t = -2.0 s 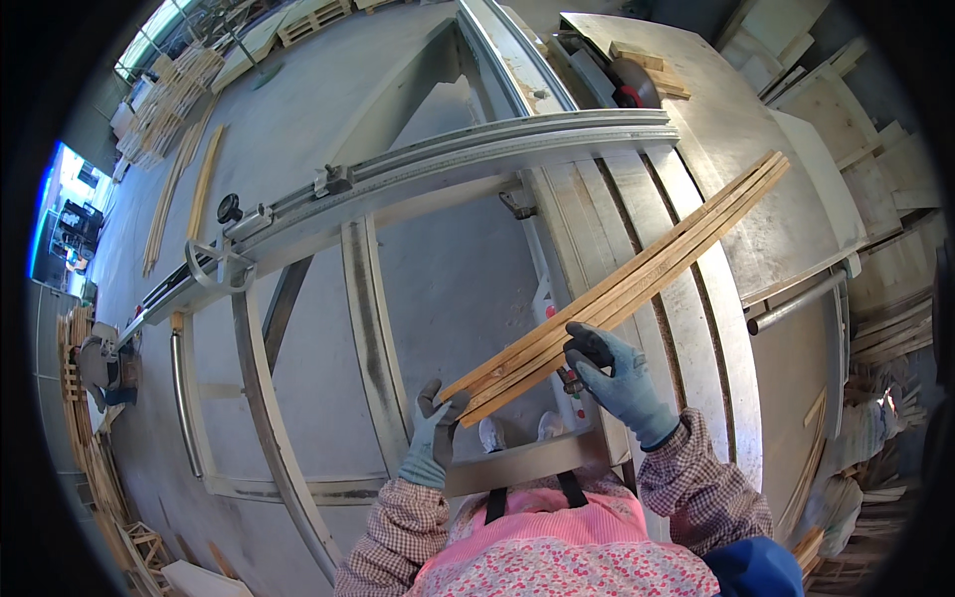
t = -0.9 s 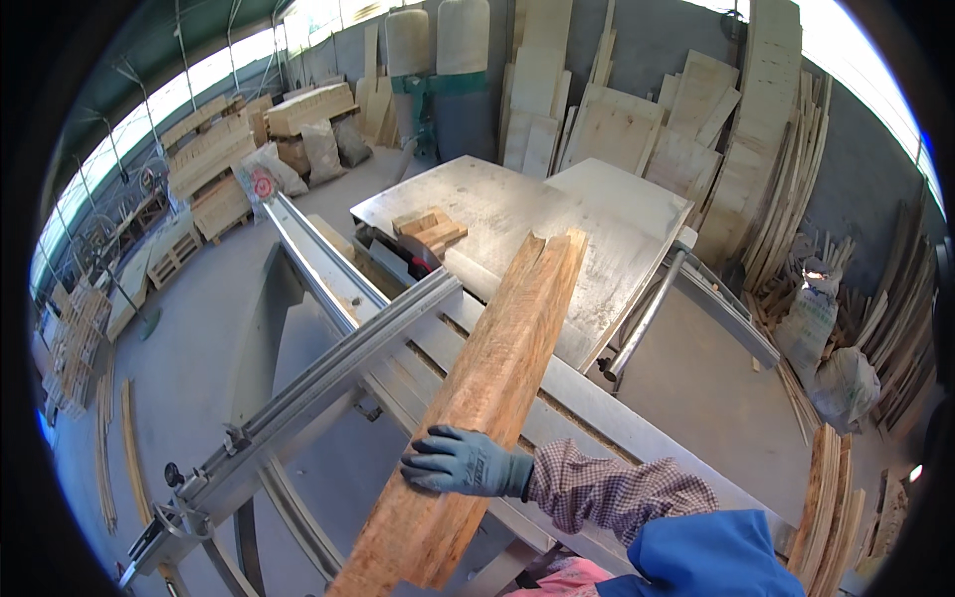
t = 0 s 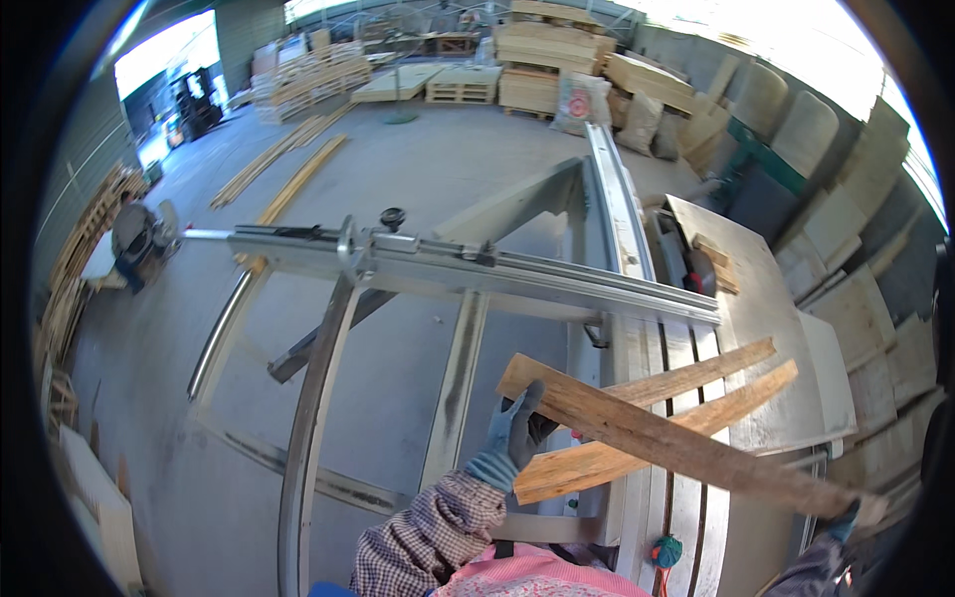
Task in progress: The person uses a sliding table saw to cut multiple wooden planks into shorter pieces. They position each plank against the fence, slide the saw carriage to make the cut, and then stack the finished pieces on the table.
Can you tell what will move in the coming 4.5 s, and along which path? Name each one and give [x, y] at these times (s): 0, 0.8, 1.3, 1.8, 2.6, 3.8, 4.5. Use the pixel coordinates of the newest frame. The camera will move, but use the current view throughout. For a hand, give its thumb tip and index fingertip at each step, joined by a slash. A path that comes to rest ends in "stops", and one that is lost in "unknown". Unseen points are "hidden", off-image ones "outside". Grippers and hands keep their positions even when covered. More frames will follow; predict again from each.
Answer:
wooden plank: [694, 452] [725, 448] [858, 234] [558, 335] [579, 347] [594, 326] [622, 328]
sliding saw carriage with fence: [477, 336] [477, 336] [477, 336] [477, 336] [477, 336] [477, 336] [586, 364]
metal flip stop: [352, 251] [352, 251] [352, 251] [352, 251] [335, 213] [429, 199] [429, 199]
left hand: [534, 387]/[537, 383] [538, 398]/[542, 393] [601, 449]/[604, 440] [316, 331]/[289, 314] [340, 198]/[336, 180] [537, 334]/[558, 309] [566, 342]/[575, 278]
right hand: [844, 405]/[864, 373] [830, 442]/[838, 405] [835, 236]/[848, 205] [619, 354]/[593, 327] [562, 365]/[550, 333] [643, 369]/[657, 346] [660, 344]/[660, 333]

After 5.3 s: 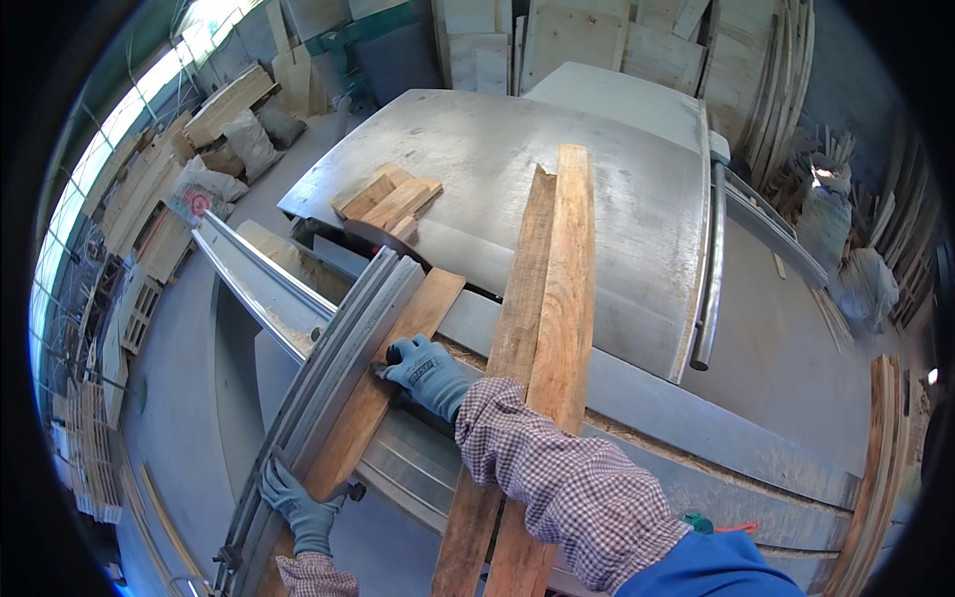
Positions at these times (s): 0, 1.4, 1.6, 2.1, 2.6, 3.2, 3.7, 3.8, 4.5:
wooden plank: [363, 410] [348, 424] [347, 423] [343, 423] [337, 410] [329, 431] [355, 489] [328, 516] [573, 503]
sliding saw carriage with fence: [388, 448] [379, 453] [372, 451] [369, 455] [355, 450] [329, 456] [289, 522] stops
right hand: [401, 383]/[384, 374] [398, 381]/[388, 373] [398, 380]/[387, 371] [397, 376]/[379, 364] [392, 366]/[375, 351] [394, 383]/[383, 354] [378, 459]/[341, 452] [388, 472]/[356, 456] [557, 495]/[563, 460]

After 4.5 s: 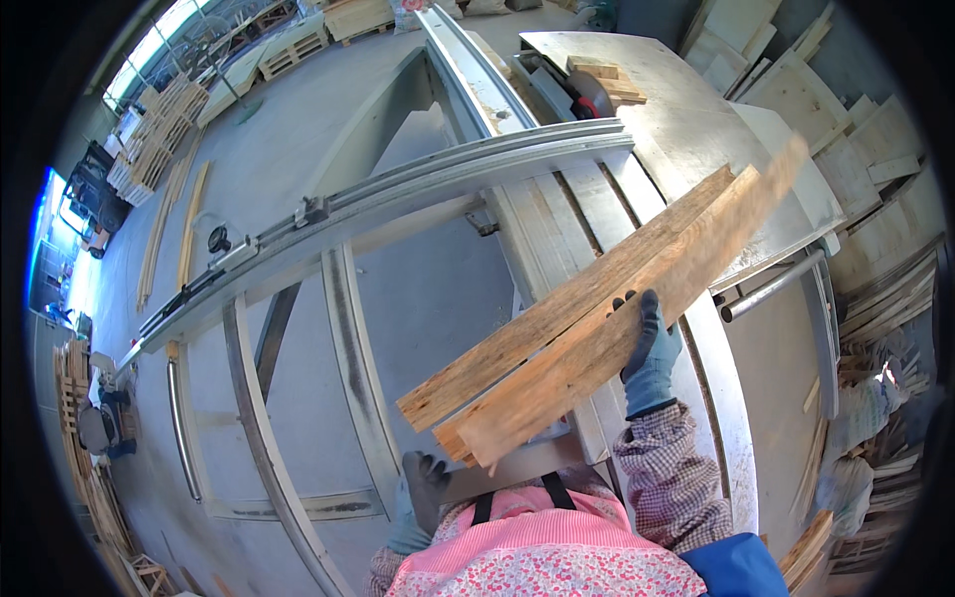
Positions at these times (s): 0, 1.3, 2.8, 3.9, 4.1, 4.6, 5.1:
wooden plank: [642, 321] [647, 324] [595, 362] [518, 382] stops
wooden plank: [589, 331] [608, 317] [588, 361] [561, 368] stops
wooden plank with jagged end: [567, 303] [567, 303] [567, 303] [547, 354] stops
left hand: [406, 456]/[421, 449] [455, 433]/[481, 453] [312, 410]/[302, 390] [321, 419]/[355, 396] [329, 422]/[359, 390] [344, 423]/[364, 394] [324, 419]/[356, 383]
right hand: [649, 293]/[649, 294] [615, 393]/[630, 363] [509, 411]/[503, 399] [541, 383]/[511, 336] [544, 386]/[511, 324] [548, 387]/[516, 326] [547, 393]/[518, 333]

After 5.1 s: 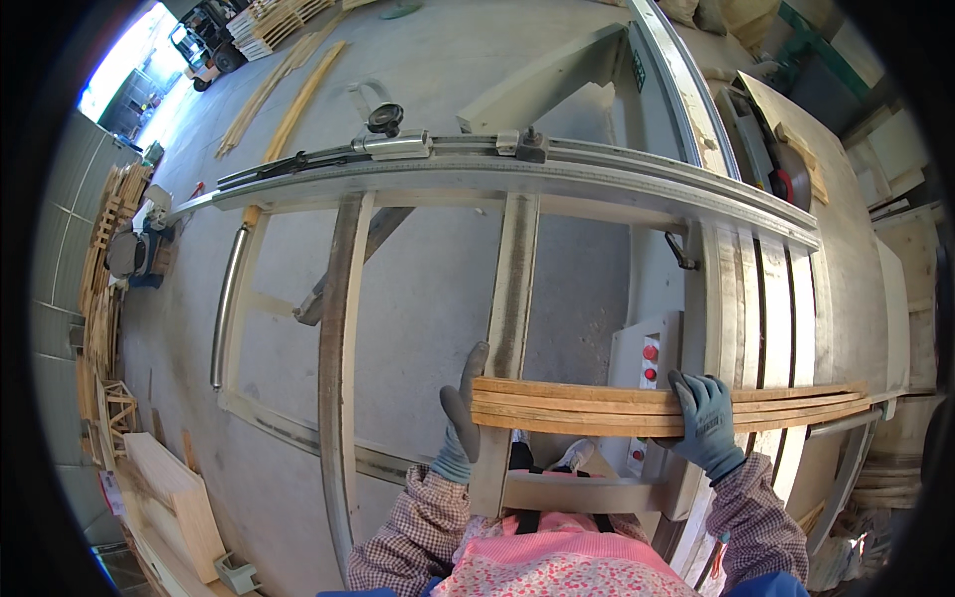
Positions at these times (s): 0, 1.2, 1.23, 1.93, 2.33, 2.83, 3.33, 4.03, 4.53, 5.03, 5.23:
wooden plank: [664, 425] [604, 252] [599, 250] [560, 229] [552, 227] [563, 231] [625, 238] [627, 239] [574, 234] [605, 234] [644, 239]
wooden plank: [664, 410] [604, 241] [598, 238] [559, 218] [551, 214] [562, 218] [626, 227] [628, 227] [575, 222] [605, 223] [647, 228]
wooden plank with jagged end: [664, 397] [616, 248] [611, 245] [568, 216] [561, 213] [576, 221] [634, 208] [627, 227] [589, 224] [602, 224] [636, 221]
sliding saw carriage with fence: [516, 273] [516, 273] [516, 273] [516, 273] [516, 273] [516, 273] [516, 273] [516, 273] [516, 273] [522, 248] [643, 261]
metal flip stop: [370, 104] [353, 108] [345, 121] [336, 166] stops
left hand: [442, 387]/[482, 352] [338, 161]/[328, 157] [341, 180]/[328, 175] [443, 198]/[454, 197] [433, 195]/[439, 197] [428, 196]/[435, 198] [388, 202]/[400, 204] [615, 260]/[623, 203] [617, 250]/[624, 196] [638, 236]/[649, 192] [613, 256]/[624, 183]
right hand: [660, 439]/[673, 377] [600, 276]/[614, 217] [597, 275]/[610, 215] [557, 255]/[569, 196] [564, 250]/[572, 187] [683, 274]/[678, 211] [652, 250]/[649, 204] [663, 253]/[668, 206] [675, 262]/[682, 205] [667, 267]/[680, 208] [708, 262]/[721, 211]

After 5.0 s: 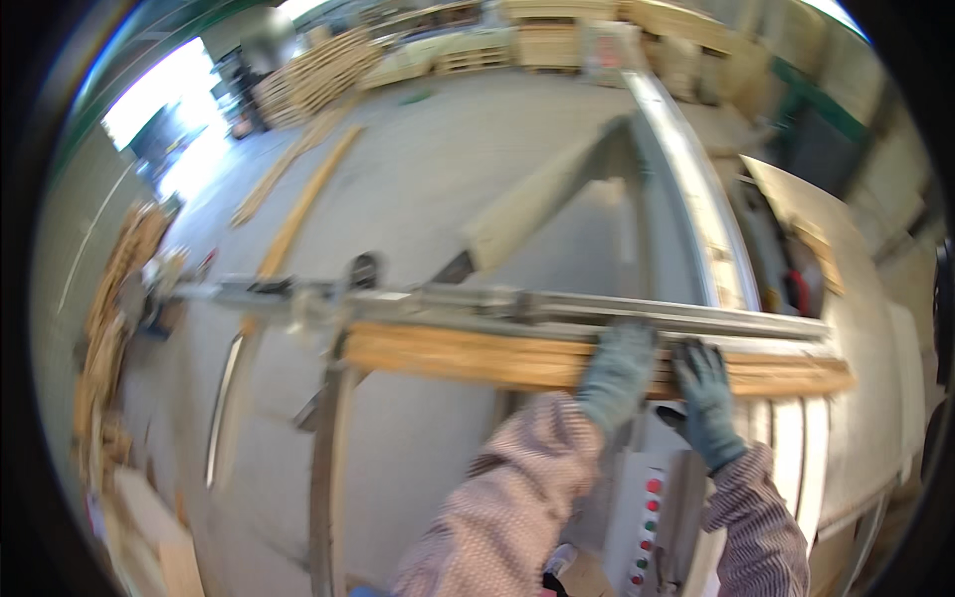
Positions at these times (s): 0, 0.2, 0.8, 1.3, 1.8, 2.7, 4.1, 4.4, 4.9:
wooden plank: [604, 379] [646, 384] [679, 377] [679, 326] [667, 300] [616, 317] outside outside outside
wooden plank: [604, 367] [649, 371] [682, 364] [680, 313] [668, 287] [615, 303] outside outside outside
wooden plank with jagged end: [604, 355] [651, 357] [684, 352] [681, 301] [668, 275] [614, 289] outside outside outside
sliding saw carriage with fence: [515, 396] [641, 401] [661, 406] [664, 364] [660, 343] [495, 349] [718, 422] stops
left hand: [640, 378]/[653, 330] [611, 402]/[626, 325] [577, 405]/[586, 319] [584, 352]/[590, 270] [588, 322]/[593, 243] [625, 325]/[634, 269] [548, 563]/[613, 550] outside unknown
right hand: [670, 409]/[686, 347] [715, 394]/[732, 339] [699, 392]/[710, 332] [698, 346]/[707, 284] [701, 321]/[706, 262] [724, 342]/[733, 269] outside outside unknown

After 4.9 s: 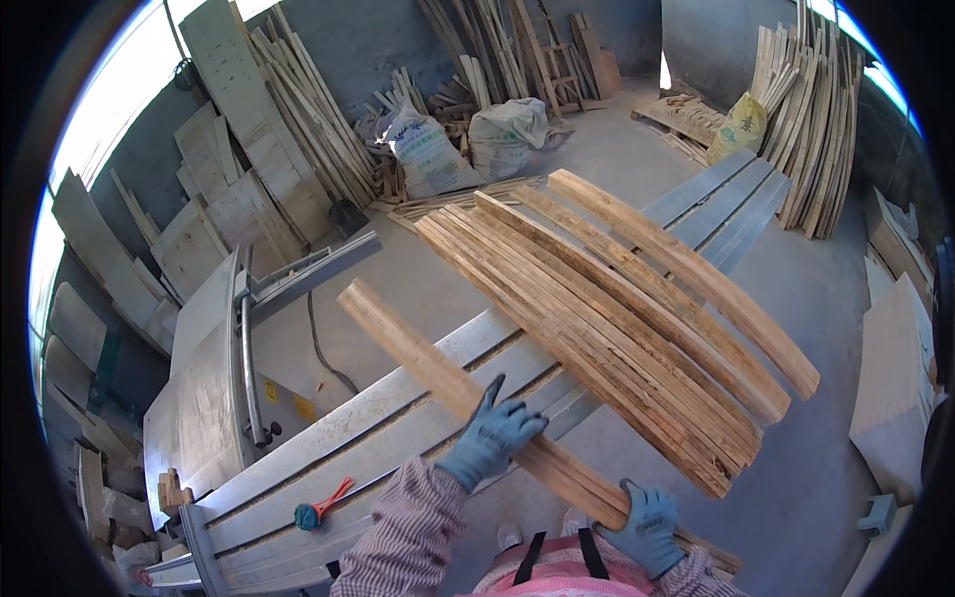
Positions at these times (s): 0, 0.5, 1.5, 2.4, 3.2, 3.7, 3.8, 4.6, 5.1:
wooden plank: [519, 452] [509, 393] [503, 401] [496, 398] [500, 397] [490, 396] [488, 398] [494, 395] [495, 393]
wooden plank: [525, 443] [516, 386] [510, 393] [503, 389] [507, 389] [497, 388] [496, 390] [501, 387] [503, 385]
wooden plank with jagged end: [531, 436] [523, 378] [518, 386] [510, 382] [514, 382] [505, 381] [503, 383] [509, 379] [510, 377]
bunch of wooden slats: [567, 351] [567, 351] [567, 351] [554, 338] [553, 339] [516, 353] [512, 353] [520, 356] [521, 355]
left hand: [508, 449]/[542, 422] [523, 417]/[523, 364] [538, 448]/[561, 409] [534, 451]/[567, 402] [536, 454]/[572, 398] [545, 456]/[560, 386] [553, 441]/[556, 379] [560, 407]/[557, 366] [559, 408]/[558, 365]
right hand: [596, 530]/[624, 485] [551, 456]/[586, 416] [579, 504]/[608, 449] [610, 415]/[622, 375] [601, 413]/[624, 366] [578, 440]/[602, 398] [575, 442]/[598, 401] [613, 387]/[622, 340] [615, 389]/[622, 345]

